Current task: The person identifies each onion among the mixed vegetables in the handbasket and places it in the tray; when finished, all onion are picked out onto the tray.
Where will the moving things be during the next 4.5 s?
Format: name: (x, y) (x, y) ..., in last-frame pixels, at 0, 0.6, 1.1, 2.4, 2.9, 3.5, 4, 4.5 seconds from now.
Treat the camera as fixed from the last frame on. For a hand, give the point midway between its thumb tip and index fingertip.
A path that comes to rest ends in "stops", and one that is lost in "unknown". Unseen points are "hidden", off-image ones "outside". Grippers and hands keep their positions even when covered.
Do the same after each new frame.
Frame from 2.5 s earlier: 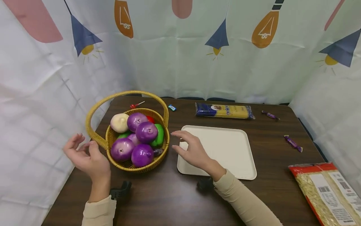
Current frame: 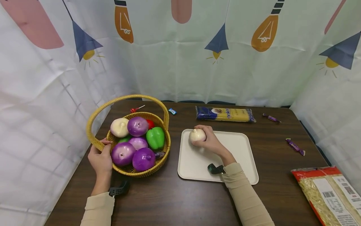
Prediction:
purple and white onion: (197, 136) (187, 135) stops
purple onion: (144, 159) (144, 159) (144, 159) (142, 157) (180, 136) (215, 129) (213, 133) (215, 133)
right hand: (188, 136) (182, 135) (183, 132) (129, 160) (171, 136) (206, 128) (206, 133) (208, 133)

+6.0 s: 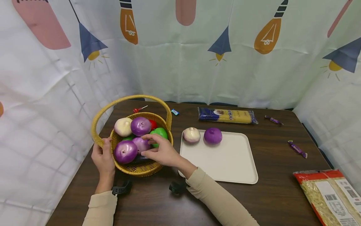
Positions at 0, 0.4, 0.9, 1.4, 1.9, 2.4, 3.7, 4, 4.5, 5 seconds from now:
purple and white onion: (125, 151) (125, 151) (131, 155) (171, 139) (216, 128) (241, 133) (239, 139) stops
right hand: (135, 148) (120, 150) (121, 156) (162, 140) (212, 126) (234, 131) (238, 136) (240, 127) (171, 139) (138, 131)

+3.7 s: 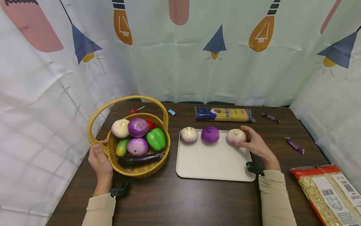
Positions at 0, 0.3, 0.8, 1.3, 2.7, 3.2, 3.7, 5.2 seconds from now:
purple and white onion: (138, 127) (138, 127) (138, 127) (138, 127) (141, 138) (175, 148) (193, 155) (188, 156)
right hand: (235, 134) (236, 125) (167, 139) (134, 132) (130, 138) (167, 148) (185, 156) (187, 153)

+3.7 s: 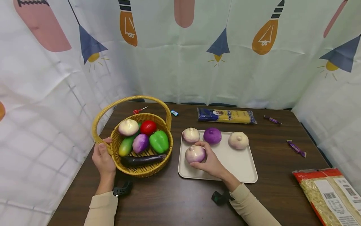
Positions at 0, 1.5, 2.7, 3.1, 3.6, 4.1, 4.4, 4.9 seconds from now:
purple onion with pale base: (140, 143) (140, 143) (139, 142) (138, 144) (133, 146) (133, 145) (132, 145) (146, 143)
right hand: (188, 156) (189, 154) (126, 141) (129, 141) (131, 145) (125, 145) (124, 144) (137, 144)

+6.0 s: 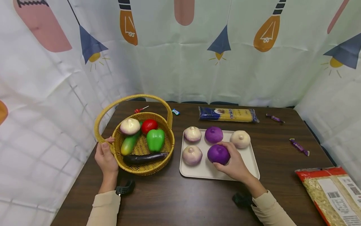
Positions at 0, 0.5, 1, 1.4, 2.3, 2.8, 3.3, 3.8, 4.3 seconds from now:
white onion with purple base: (130, 126) (130, 126) (130, 126) (130, 126) (130, 126) (130, 126) (129, 126) (126, 129) (133, 137)
right hand: (211, 156) (211, 159) (209, 159) (211, 157) (145, 142) (124, 126) (119, 125) (116, 128) (124, 137)

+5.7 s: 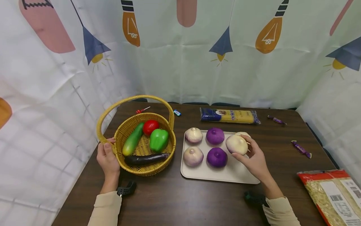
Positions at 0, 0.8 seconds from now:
white onion with purple base: (237, 145) (249, 158)
right hand: (234, 146) (246, 158)

